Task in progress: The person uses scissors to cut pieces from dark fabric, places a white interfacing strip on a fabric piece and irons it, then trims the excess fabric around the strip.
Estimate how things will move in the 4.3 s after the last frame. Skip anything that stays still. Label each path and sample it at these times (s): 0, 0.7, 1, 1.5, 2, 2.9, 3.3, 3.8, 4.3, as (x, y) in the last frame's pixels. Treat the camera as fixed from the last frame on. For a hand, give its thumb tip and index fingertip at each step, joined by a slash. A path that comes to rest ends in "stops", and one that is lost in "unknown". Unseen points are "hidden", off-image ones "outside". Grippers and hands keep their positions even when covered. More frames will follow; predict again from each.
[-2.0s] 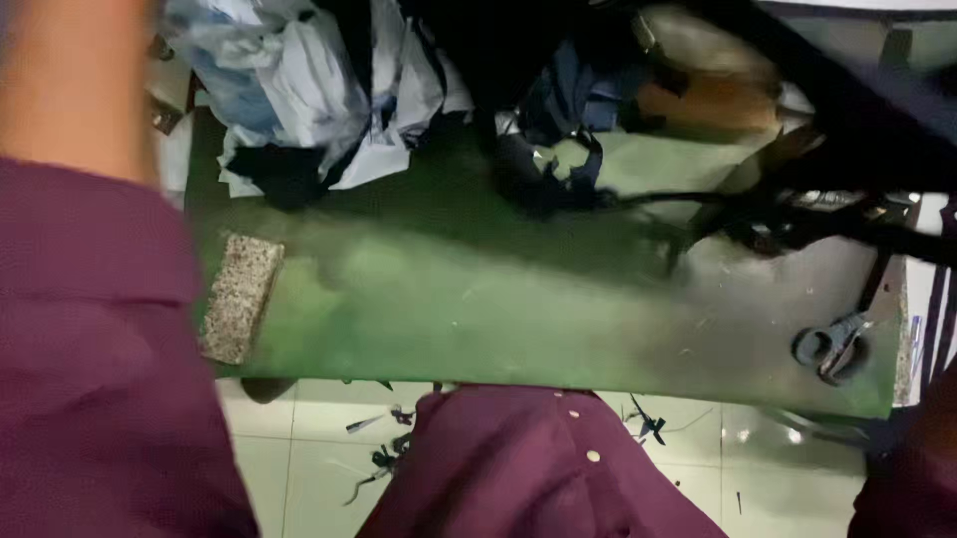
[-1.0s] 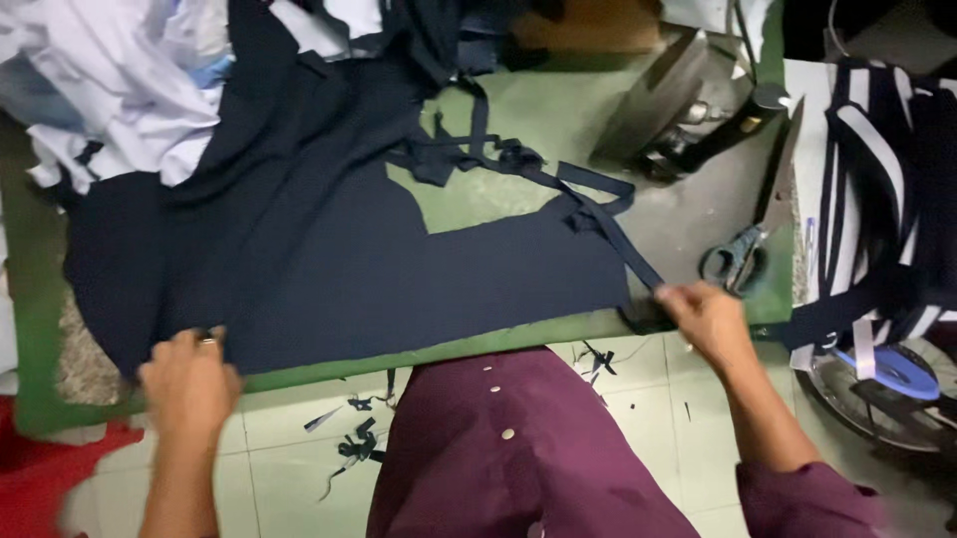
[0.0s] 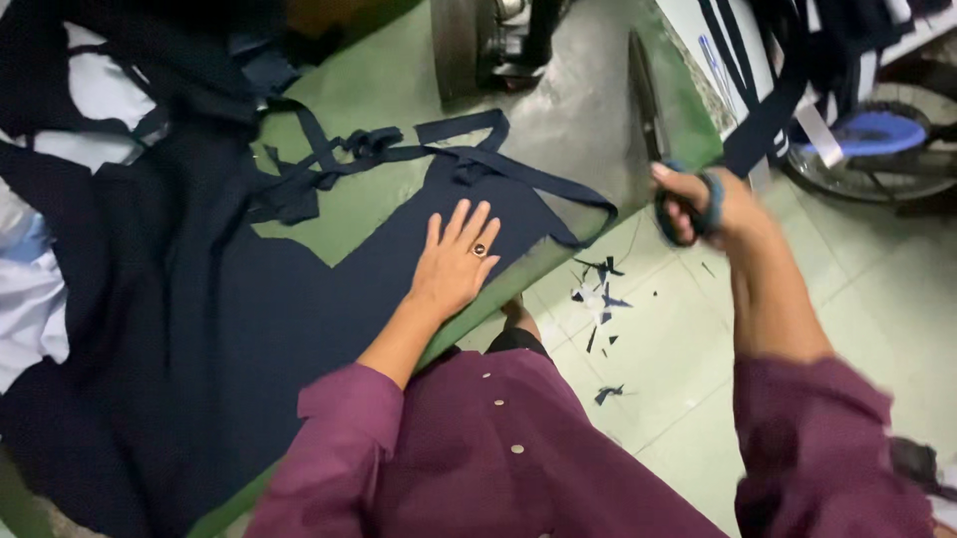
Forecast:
blue-handled tailor's scissors: (658, 149) (486, 336) (485, 327) (606, 377) (665, 223) (639, 137) (598, 105) (570, 97) (612, 112)
tangled dark fabric scrap strips: (381, 146) (381, 146) (381, 146) (381, 146) (359, 155) (312, 162) stops
left hand: (499, 260)/(499, 224) (482, 258)/(489, 219) (481, 257)/(489, 218) (503, 226)/(514, 206) (459, 171)/(469, 169) (419, 100)/(379, 79) (537, 223)/(502, 185) (550, 244)/(518, 205) (541, 226)/(513, 205)
right hand: (642, 188)/(653, 212) (458, 362)/(467, 345) (463, 357)/(472, 345) (623, 416)/(625, 406) (692, 285)/(708, 285) (699, 159)/(656, 146) (660, 112)/(613, 95) (641, 96)/(581, 90) (675, 116)/(633, 120)

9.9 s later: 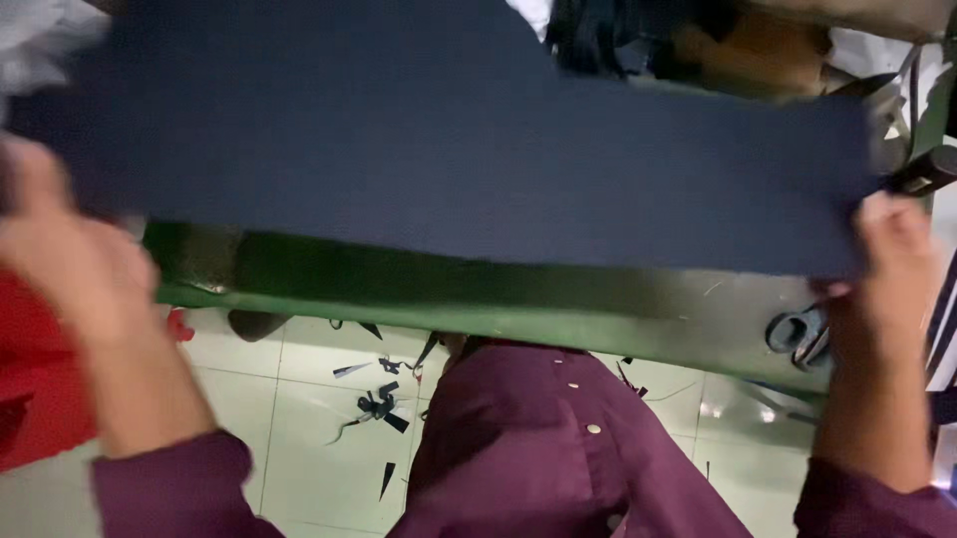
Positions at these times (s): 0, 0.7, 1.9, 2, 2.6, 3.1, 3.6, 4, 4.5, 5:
large dark navy fabric piece: (404, 142) (408, 230) (423, 197) (421, 197) (411, 186) stops
blue-handled tailor's scissors: (808, 329) (808, 329) (879, 277) (875, 270) (858, 298) stops
steam iron with black handle: (905, 149) (905, 149) (905, 149) (905, 149) (905, 149) (905, 149) outside (926, 258) (511, 342) (326, 254)
left hand: (34, 145)/(24, 137) (283, 274)/(267, 288) (418, 192)/(392, 154) (404, 203)/(377, 169) (367, 245)/(343, 217) (500, 288)/(476, 244) (501, 282)/(479, 238) (502, 282)/(478, 237) (441, 270)/(408, 233) (333, 299)/(309, 273)
right hand: (866, 195)/(869, 219) (724, 311)/(737, 322) (843, 299)/(898, 296) (845, 287)/(898, 294) (813, 244)/(891, 225) (852, 260)/(894, 268) (849, 206)/(861, 166) (755, 199)/(757, 175) (533, 301)/(576, 292) (328, 233)/(374, 222)

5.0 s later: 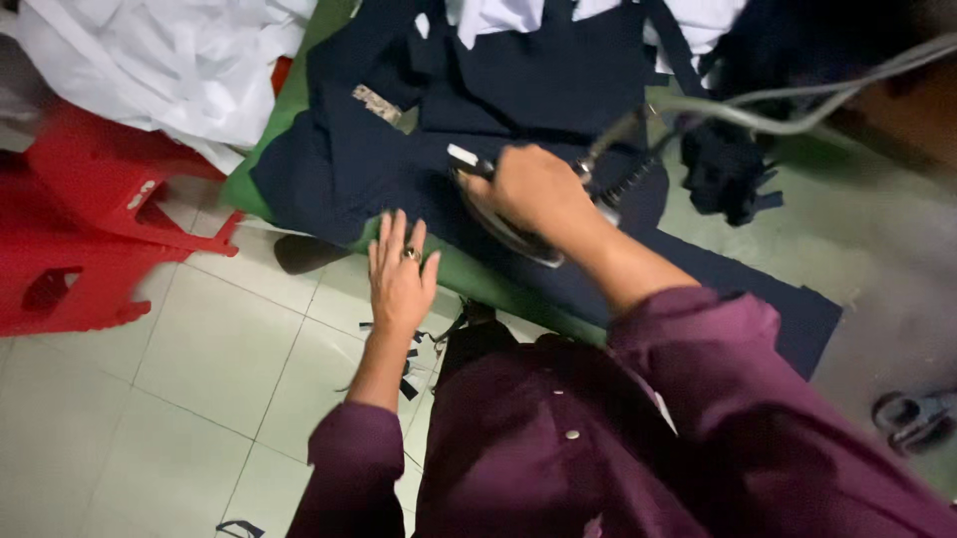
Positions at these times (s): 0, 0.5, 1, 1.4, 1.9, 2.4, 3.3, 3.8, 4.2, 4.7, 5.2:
steam iron with black handle: (516, 209) (505, 241) (694, 296) (807, 343) (868, 364) (903, 311) outside outside stops
dark collar strip with white interfacing: hidden (777, 134) (777, 134) (777, 134) (777, 134) (722, 147) (745, 281) (723, 243) (612, 279) (690, 339) (838, 317)
left hand: (437, 254)/(421, 222) (395, 263)/(376, 237) (549, 246)/(534, 198) (565, 240)/(539, 196) (727, 215)/(801, 202) (655, 235)/(679, 227) (697, 336)/(692, 305) (830, 325)/(853, 175) (532, 185)/(504, 167) (705, 303)/(706, 275) (723, 304)/(761, 200)
right hand: (468, 187)/(510, 189) (446, 235)/(491, 221) (669, 267)/(703, 282) (797, 304)/(822, 333) (885, 314)/(889, 358) (887, 272)/(924, 289) outside (755, 374)/(728, 280) (692, 390)/(699, 393) (760, 234)/(778, 241) (938, 286)/(949, 274)

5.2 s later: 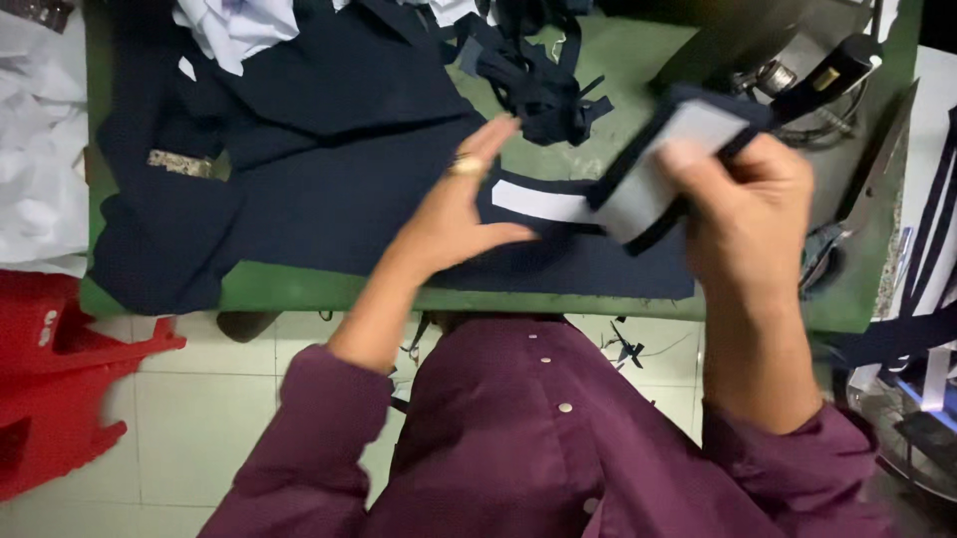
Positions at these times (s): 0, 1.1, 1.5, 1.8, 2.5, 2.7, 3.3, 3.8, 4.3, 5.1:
dark collar strip with white interfacing: (621, 209) (498, 259) (506, 260) (502, 260) (509, 261) (511, 260) (497, 261) stops
left hand: (532, 235)/(515, 125) (336, 232)/(326, 236) (342, 243)/(324, 244) (340, 244)/(322, 246) (336, 241)/(319, 243) (334, 241)/(321, 246) (327, 244)/(317, 248) stops
right hand: (671, 150)/(681, 134) (665, 260)/(710, 286) (685, 266)/(701, 275) (682, 270)/(701, 278) (680, 261)/(702, 281) (681, 262)/(703, 282) (677, 270)/(694, 278) (676, 263)/(700, 284) stops

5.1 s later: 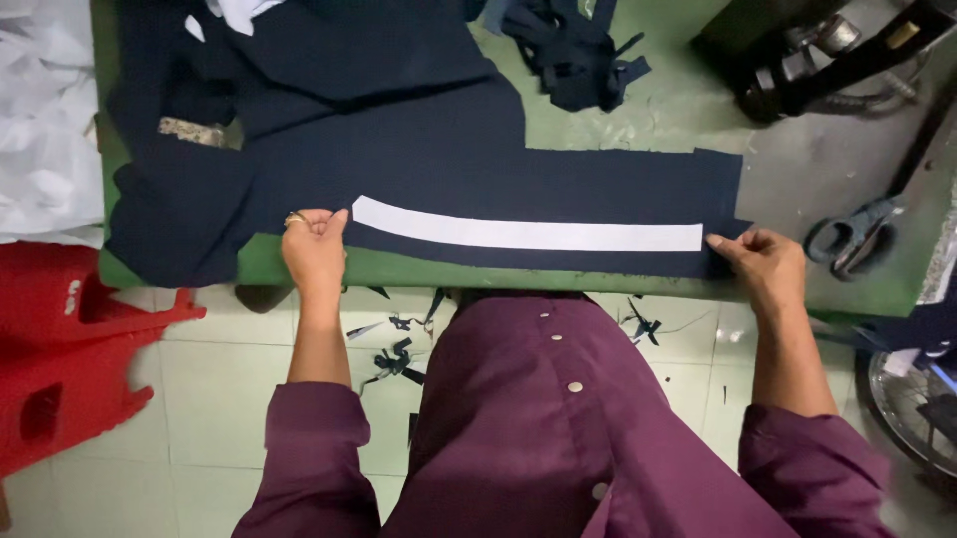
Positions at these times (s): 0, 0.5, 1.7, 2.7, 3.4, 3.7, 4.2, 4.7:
blue-handled tailor's scissors: (890, 206) (890, 206) outside (845, 369) (893, 428) (849, 446) (814, 389) (786, 356)
dark collar strip with white interfacing: (523, 235) (516, 237) (496, 233) stops
left hand: (341, 213)/(330, 221) (340, 216)/(327, 220) (631, 267)/(626, 251) (681, 292)/(687, 227) (683, 292)/(692, 234) (684, 292)/(695, 234) (682, 293)/(689, 230) (685, 296)/(686, 231)
right hand: (712, 238)/(740, 259) (713, 247)/(727, 254) (838, 233)/(912, 210) (709, 424)/(690, 399) (749, 439)/(733, 447) (748, 487)/(720, 451) (700, 423)/(711, 435) (700, 400)/(704, 405)

